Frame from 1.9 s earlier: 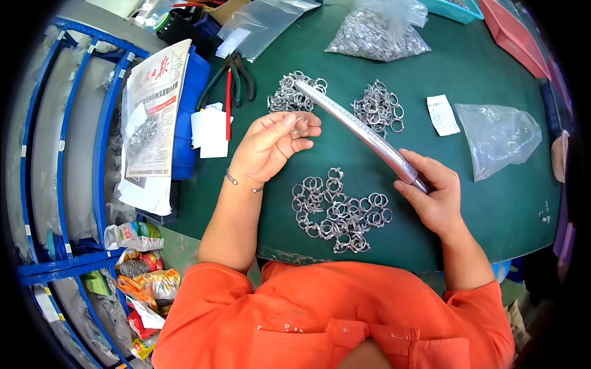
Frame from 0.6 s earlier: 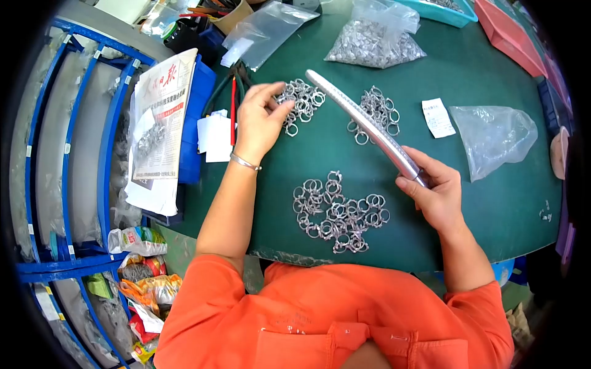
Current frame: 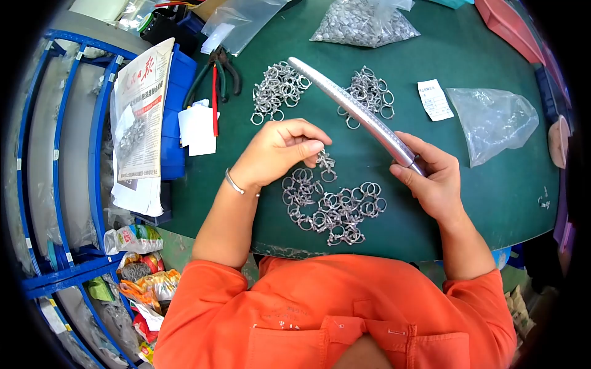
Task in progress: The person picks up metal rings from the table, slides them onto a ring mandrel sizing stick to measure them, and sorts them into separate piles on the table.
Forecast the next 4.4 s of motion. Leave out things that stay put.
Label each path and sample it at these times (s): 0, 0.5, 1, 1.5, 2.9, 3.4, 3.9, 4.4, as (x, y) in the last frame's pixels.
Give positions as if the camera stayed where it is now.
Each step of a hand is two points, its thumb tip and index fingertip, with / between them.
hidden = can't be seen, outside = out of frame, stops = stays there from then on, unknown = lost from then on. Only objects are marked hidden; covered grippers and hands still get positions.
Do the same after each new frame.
silver ring mandrel stick: (363, 113) (356, 118) (338, 143) (338, 146) (344, 137) (336, 144) (372, 105) (379, 98)
silver metal ring: (322, 155) (286, 113) (323, 137) (328, 140) (268, 97) (328, 137) (306, 85) hidden
left hand: (321, 153)/(325, 144) (280, 116)/(286, 115) (318, 147)/(310, 99) (328, 161)/(329, 127) (257, 102)/(255, 89) (322, 154)/(324, 114) (310, 91)/(308, 74) (328, 165)/(318, 159)
right hand: (392, 170)/(395, 137) (390, 174)/(394, 138) (388, 181)/(384, 150) (387, 182)/(385, 151) (388, 182)/(386, 148) (389, 182)/(388, 150) (402, 168)/(405, 131) (403, 160)/(406, 125)

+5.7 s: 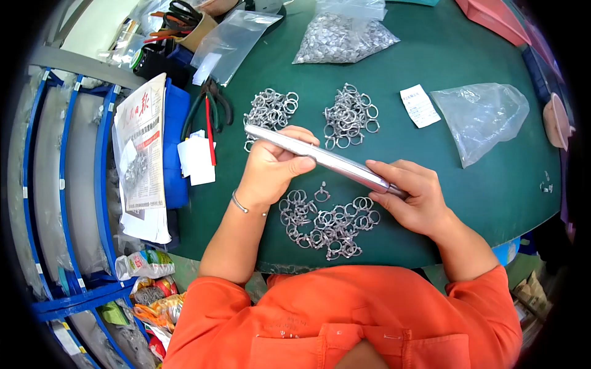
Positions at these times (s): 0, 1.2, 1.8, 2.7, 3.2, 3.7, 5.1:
silver ring mandrel stick: (328, 159) (392, 85) (346, 129) (323, 162) (337, 137) (339, 140) (322, 167)
silver metal ring: (312, 152) (347, 109) hidden hidden hidden hidden hidden
silver metal ring: (322, 195) (322, 195) (265, 126) (307, 156) (247, 136) hidden hidden
silver metal ring: hidden hidden hidden hidden hidden (297, 203) (309, 164)
left hand: (317, 167)/(316, 138) (349, 117)/(350, 104) (251, 127)/(263, 116) (310, 172)/(305, 146) (252, 145)/(244, 132) (295, 206)/(299, 195) (317, 187)/(310, 155)
right hand: (377, 195)/(372, 164) (415, 144)/(410, 120) (382, 181)/(379, 147) (378, 193)/(369, 164) (378, 188)/(377, 153) (377, 187)/(376, 153) (375, 200)/(366, 170)

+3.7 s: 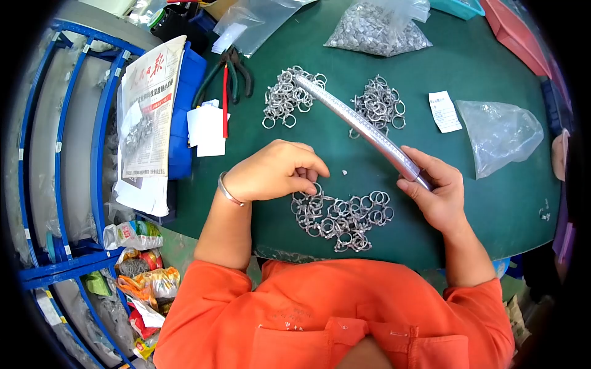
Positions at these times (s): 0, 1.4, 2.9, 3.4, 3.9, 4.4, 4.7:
silver ring mandrel stick: (368, 129) (349, 154) (374, 122) (353, 146) (346, 159) (414, 95) (396, 100)
silver metal ring: (314, 188) (339, 148) hidden hidden hidden hidden hidden
silver metal ring: hidden hidden hidden (279, 102) (336, 154) (374, 98) hidden
left hand: (312, 191)/(317, 180) (343, 174)/(341, 139) (303, 180)/(295, 172) (270, 109)/(263, 90) (336, 178)/(340, 134) (377, 111)/(378, 89) (328, 191)/(327, 177)
right hand: (399, 184)/(404, 149) (396, 196)/(395, 164) (403, 183)/(406, 147) (394, 195)/(394, 160) (393, 198)/(392, 165) (425, 165)/(427, 130) (418, 170)/(423, 134)

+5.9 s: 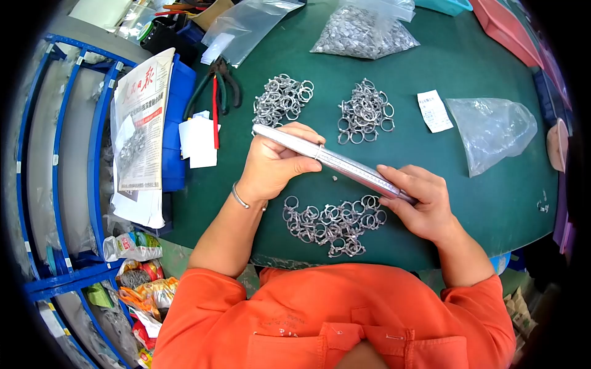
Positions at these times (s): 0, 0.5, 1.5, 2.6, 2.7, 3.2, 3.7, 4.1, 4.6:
silver ring mandrel stick: (336, 162) (353, 135) (340, 157) (386, 105) (384, 106) (364, 130) (344, 153) (339, 154) (337, 158)
silver metal ring: (319, 153) (254, 119) hidden hidden hidden hidden hidden hidden hidden
silver metal ring: (291, 202) (291, 202) (264, 120) (337, 132) (345, 128) hidden hidden hidden hidden
silver metal ring: hidden hidden hidden hidden hidden hidden (258, 114) (262, 115) (318, 146)
left hand: (318, 170)/(317, 141) (255, 121)/(246, 113) (247, 123)/(257, 119) (335, 141)/(334, 120) (344, 142)/(343, 125) (305, 195)/(309, 188) (243, 117)/(248, 104) (255, 123)/(258, 111) (312, 166)/(315, 126)
right hand: (386, 200)/(381, 167) (388, 189)/(390, 153) (384, 199)/(382, 167) (407, 174)/(417, 137) (407, 172)/(417, 135) unknown

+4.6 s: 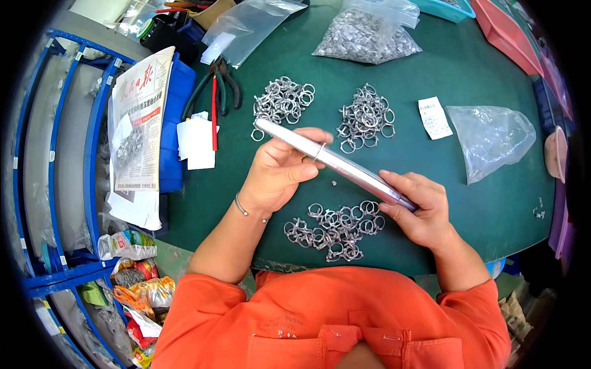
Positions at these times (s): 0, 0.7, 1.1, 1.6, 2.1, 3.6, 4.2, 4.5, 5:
silver ring mandrel stick: (338, 164) (334, 171) (340, 158) (365, 133) (357, 141) (328, 181) (348, 156) (358, 145) (350, 152)
silver metal ring: (319, 152) (317, 164) (254, 117) hidden hidden hidden hidden hidden hidden
silver metal ring: (316, 210) (316, 210) (316, 210) (316, 210) (307, 194) (308, 173) (260, 117) hidden hidden
silver metal ring: hidden hidden hidden hidden hidden (297, 202) (297, 202) (297, 202) (274, 131)
left hand: (313, 172)/(317, 132) (319, 184)/(320, 150) (258, 125)/(257, 107) (301, 196)/(300, 189) (302, 191)/(308, 187) (305, 182)/(307, 156) (257, 123)/(258, 112) (288, 146)/(279, 140) (260, 122)/(269, 117)
right hand: (385, 205)/(383, 172) (385, 209)/(381, 177) (386, 207)/(386, 170) (393, 190)/(398, 155) (390, 195)/(394, 161) (380, 215)/(376, 185) (386, 204)/(386, 172) (392, 193)/(396, 161) (389, 200)/(392, 166)

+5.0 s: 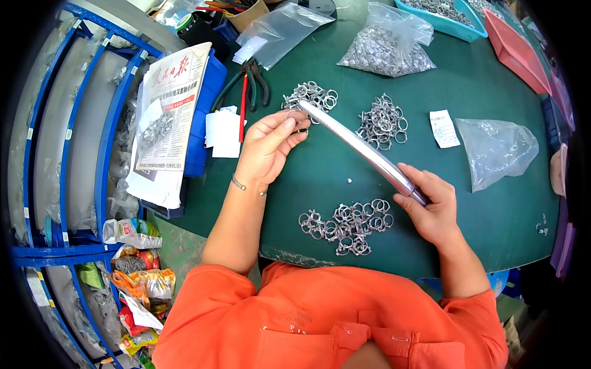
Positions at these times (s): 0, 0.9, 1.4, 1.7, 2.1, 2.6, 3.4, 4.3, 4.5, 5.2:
silver ring mandrel stick: (366, 150) (352, 167) (370, 146) (372, 143) (376, 137) (368, 146) (350, 169) (368, 147) (367, 149) (349, 167)
silver metal ring: (300, 125) (337, 156) (287, 109) hidden hidden hidden hidden hidden hidden hidden
silver metal ring: hidden hidden hidden (305, 218) (331, 190) (299, 117) (335, 159) hidden hidden hidden
silver metal ring: hidden hidden hidden hidden hidden (310, 200) (310, 200) (316, 189) (313, 154) (335, 157)
left hand: (289, 116)/(297, 113) (335, 167)/(330, 126) (290, 114)/(285, 98) (311, 225)/(316, 204) (329, 196)/(330, 185) (288, 120)/(300, 117) (335, 175)/(336, 148) (310, 201)/(317, 186) (309, 158)/(319, 146) (330, 166)/(338, 147)
right hand: (398, 197)/(402, 165) (392, 205)/(392, 175) (398, 193)/(402, 162) (399, 191)/(403, 160) (401, 189)/(407, 158) (398, 195)/(402, 163) (392, 206)/(389, 175) (398, 193)/(400, 163) (396, 194)/(400, 163) (391, 206)/(390, 175)

